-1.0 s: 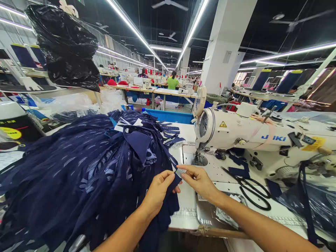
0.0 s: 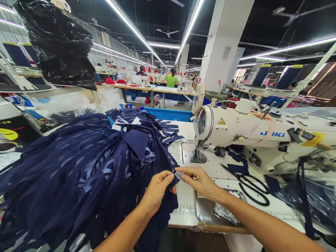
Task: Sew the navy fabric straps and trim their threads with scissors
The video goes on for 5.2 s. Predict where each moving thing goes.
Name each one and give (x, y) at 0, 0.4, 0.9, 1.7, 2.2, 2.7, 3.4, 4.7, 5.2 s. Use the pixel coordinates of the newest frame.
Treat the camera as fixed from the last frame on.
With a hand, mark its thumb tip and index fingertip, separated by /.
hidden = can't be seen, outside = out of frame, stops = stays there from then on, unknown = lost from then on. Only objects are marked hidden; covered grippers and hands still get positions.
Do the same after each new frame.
navy fabric strap: (174, 182) (173, 182) (173, 184) (174, 183) (181, 178) (182, 176) (180, 178) (190, 153) (188, 152)
small white label: (179, 174) (180, 176) (180, 179) (183, 171) (186, 161) (186, 160) (182, 161) hidden hidden
left hand: (178, 174)/(176, 187) (177, 174)/(176, 185) (178, 176)/(176, 186) (179, 177)/(179, 184) (187, 173)/(186, 169) (187, 172)/(186, 170) (185, 175)/(185, 170) (171, 163)/(176, 164) (179, 158)/(182, 162)
right hand: (180, 175)/(173, 171) (183, 177)/(174, 173) (183, 180)/(173, 177) (206, 192)/(197, 184) (185, 169)/(189, 169) (187, 170)/(188, 168) (186, 172)/(183, 175) (186, 160)/(185, 161) (185, 158)/(184, 156)

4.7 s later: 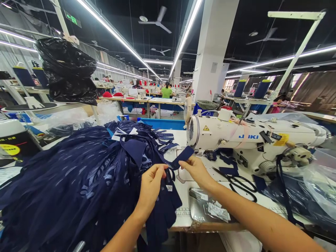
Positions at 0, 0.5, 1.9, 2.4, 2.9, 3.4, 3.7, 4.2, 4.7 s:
navy fabric strap: (182, 157) (181, 157) (176, 156) (173, 163) (172, 162) (177, 158) (171, 155) stops
left hand: (166, 166)/(170, 168) (173, 163)/(176, 166) (170, 164)/(171, 168) (169, 163)/(170, 168) (172, 165)/(172, 170) (169, 165)/(171, 168) (166, 162)/(167, 166) stops
right hand: (178, 163)/(179, 165) (178, 162)/(178, 161) (176, 165)/(175, 169) (178, 166)/(178, 170) (176, 164)/(176, 167) (177, 177)/(172, 185) (170, 220)/(166, 224) (171, 163)/(170, 167) (169, 164)/(170, 168)

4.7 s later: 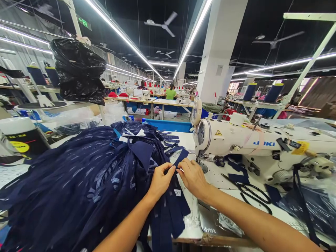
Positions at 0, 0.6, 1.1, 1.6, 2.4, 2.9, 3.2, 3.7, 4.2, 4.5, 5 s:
navy fabric strap: (180, 158) (182, 161) (187, 173) (197, 171) (202, 165) (219, 167) (207, 171) (198, 172) stops
left hand: (176, 166)/(177, 172) (178, 171)/(181, 173) (181, 169)/(187, 172) (188, 173)/(187, 176) (188, 168)/(187, 173) (207, 171)/(208, 175) (196, 173)/(195, 175) (195, 176)/(193, 177) stops
right hand: (179, 168)/(179, 172) (179, 168)/(178, 173) (197, 175)/(191, 176) (199, 171)/(200, 172) (201, 184)/(198, 175) (210, 229)/(209, 218) (215, 179)/(214, 185) (203, 176)/(201, 181) (203, 174)/(199, 177) (204, 175)/(200, 177) (210, 177)/(205, 180)

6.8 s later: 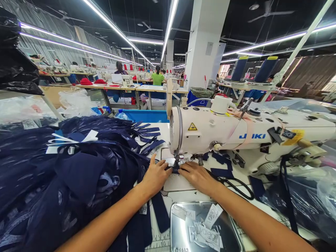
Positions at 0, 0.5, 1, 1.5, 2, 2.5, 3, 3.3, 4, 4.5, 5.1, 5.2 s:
navy fabric strap: (176, 169) (176, 167) (176, 167) (176, 167) (177, 167) (162, 152) (159, 160) (158, 167) (158, 171) (159, 164) (145, 158) (146, 157)
small white label: (170, 162) (170, 161) (170, 160) (170, 157) hidden hidden hidden hidden hidden (145, 172) (137, 176) (137, 176)
black scissors: (231, 185) (231, 185) (231, 185) (231, 185) (231, 185) (231, 185) (231, 185) (227, 187) (194, 183) (216, 184) (224, 187) (224, 187)
left hand: (168, 171)/(172, 171) (168, 169)/(172, 167) (168, 167)/(171, 166) (167, 166)/(170, 162) (168, 163)/(168, 162) (152, 158)/(155, 161) (153, 167)/(157, 170) (160, 170)/(162, 175) (158, 175)/(163, 176) (147, 171)/(148, 169) (139, 173)/(136, 171) (139, 173)/(136, 171)
right hand: (184, 173)/(180, 174) (184, 171)/(179, 171) (185, 172)/(178, 169) (182, 173)/(178, 165) (185, 169)/(182, 162) (193, 163)/(194, 167) (210, 169)/(210, 173) (233, 189)/(231, 190) (196, 179)/(195, 176) (218, 184)/(218, 183) (226, 187)/(229, 188) (226, 187)/(229, 188)

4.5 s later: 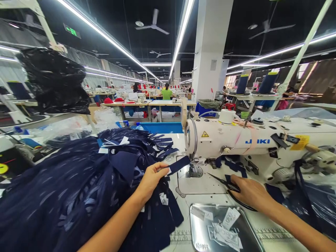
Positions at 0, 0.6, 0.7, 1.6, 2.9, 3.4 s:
navy fabric strap: (178, 165) (168, 158) (168, 158) (164, 159) (161, 159) (161, 158)
small white label: (168, 171) (162, 173) (163, 173) (161, 174) stops
black scissors: (230, 185) (238, 189) stops
left hand: (170, 170)/(169, 169) (164, 170)/(161, 169) (164, 170)/(161, 169) (162, 170)/(159, 169) stops
right hand: (233, 188)/(233, 187) (242, 191)/(245, 193) (241, 191)/(245, 193) (242, 192)/(244, 193) (242, 190)/(243, 192) (242, 191)/(242, 190)

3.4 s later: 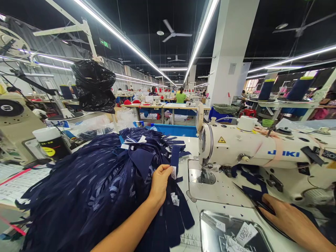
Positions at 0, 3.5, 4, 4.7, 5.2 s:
black scissors: (257, 202) (265, 206) stops
navy fabric strap: hidden (207, 192) (208, 200) (203, 186) (208, 190)
left hand: (174, 168)/(172, 169) (203, 179)/(202, 176) (195, 186)/(200, 179) (198, 187)/(198, 191) (196, 190)/(197, 193)
right hand: (261, 206)/(261, 205) (170, 217)/(170, 202) (245, 229)/(245, 230) (213, 221)/(212, 218) (215, 222)/(210, 218)

